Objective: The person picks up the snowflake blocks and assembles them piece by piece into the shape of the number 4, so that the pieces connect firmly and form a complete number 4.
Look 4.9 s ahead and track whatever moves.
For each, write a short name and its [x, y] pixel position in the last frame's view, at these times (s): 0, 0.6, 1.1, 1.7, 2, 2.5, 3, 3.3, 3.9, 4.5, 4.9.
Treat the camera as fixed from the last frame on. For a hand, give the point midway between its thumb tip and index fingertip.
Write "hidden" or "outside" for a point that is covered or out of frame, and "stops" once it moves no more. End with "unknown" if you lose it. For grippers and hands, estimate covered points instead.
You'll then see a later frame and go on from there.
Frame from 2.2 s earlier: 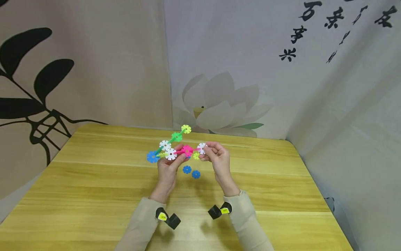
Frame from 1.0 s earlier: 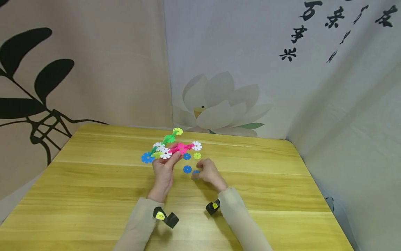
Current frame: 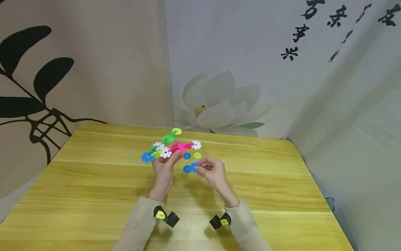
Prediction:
blue snowflake block: [194, 167] [190, 154] [187, 154] [188, 155] [189, 155] [190, 155] [181, 153] stops
right hand: [192, 167] [189, 157] [185, 157] [185, 159] [186, 159] [187, 160] [190, 162] [184, 167] [185, 172] [189, 169] [190, 165]

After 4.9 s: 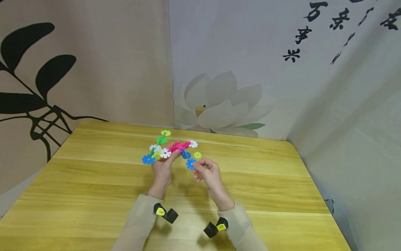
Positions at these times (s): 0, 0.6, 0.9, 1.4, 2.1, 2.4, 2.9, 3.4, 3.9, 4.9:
blue snowflake block: [191, 164] [188, 162] [187, 162] [185, 161] [186, 162] [184, 163] [183, 166] stops
yellow snowflake block: [197, 155] [197, 155] [197, 155] [197, 155] [197, 155] [197, 155] [197, 155] [198, 155] [199, 156] [201, 138]
right hand: [190, 165] [187, 166] [186, 166] [183, 165] [183, 166] [181, 170] [192, 159] [194, 156] [197, 156] [199, 133]

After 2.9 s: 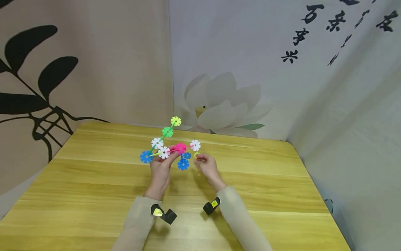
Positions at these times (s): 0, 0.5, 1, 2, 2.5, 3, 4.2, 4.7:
yellow snowflake block: [197, 155] [197, 155] [199, 155] [201, 137] [186, 141] [183, 143] [187, 143] [189, 144]
right hand: [191, 159] [194, 156] [197, 156] [199, 133] [185, 137] [182, 139] [184, 144] [185, 145]

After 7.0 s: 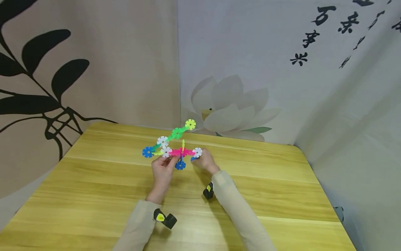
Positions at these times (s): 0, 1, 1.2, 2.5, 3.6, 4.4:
multicolored snowflake block assembly: [173, 147] [175, 148] [176, 147] [181, 150] [180, 152] [184, 153]
blue snowflake block: [181, 159] [183, 159] [183, 159] [187, 163] [186, 164] [188, 167]
blue snowflake block: [180, 165] [181, 165] [182, 166] [186, 168] [185, 170] [187, 173]
yellow snowflake block: [183, 145] [185, 145] [186, 145] [191, 150] [190, 152] [195, 155]
blue snowflake block: [194, 159] [204, 152] [206, 145] [193, 141] [191, 143] [196, 147]
left hand: [174, 154] [176, 154] [177, 155] [181, 158] [180, 159] [184, 162]
right hand: [190, 160] [201, 150] [205, 144] [193, 138] [191, 141] [196, 145]

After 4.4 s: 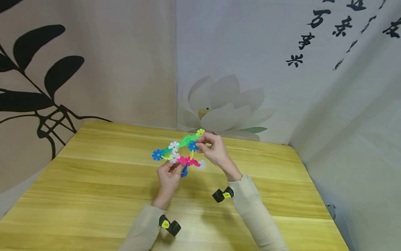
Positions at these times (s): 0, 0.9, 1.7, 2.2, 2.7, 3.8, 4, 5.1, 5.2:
multicolored snowflake block assembly: [181, 153] [183, 151] [188, 153] [186, 148] [185, 147] [186, 148] [187, 148] [189, 150] [189, 151]
blue snowflake block: [185, 167] [187, 164] [191, 170] [192, 164] [192, 162] [192, 163] [193, 162] [191, 166] [192, 166]
blue snowflake block: [184, 172] [186, 169] [190, 175] [191, 170] stops
yellow snowflake block: [192, 155] [195, 154] [199, 156] [198, 150] [198, 148] [197, 150] [198, 150] [200, 153] [201, 154]
blue snowflake block: [193, 146] [198, 144] [199, 147] [202, 141] [200, 140] [199, 142] [200, 142] [202, 145] [202, 145]
left hand: [181, 162] [182, 160] [187, 162] [188, 157] [187, 155] [188, 156] [188, 156] [189, 160] [188, 159]

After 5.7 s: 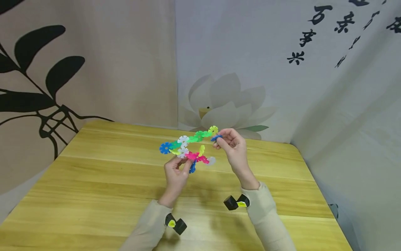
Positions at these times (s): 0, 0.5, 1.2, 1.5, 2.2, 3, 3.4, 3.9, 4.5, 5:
blue snowflake block: [216, 138] [218, 140] [216, 139] [211, 141] [204, 142] [205, 143] [211, 147] [211, 148] [206, 145] [199, 139]
right hand: [212, 137] [214, 136] [213, 135] [209, 139] [203, 139] [205, 142] [211, 145] [210, 148] [205, 144] [200, 152]

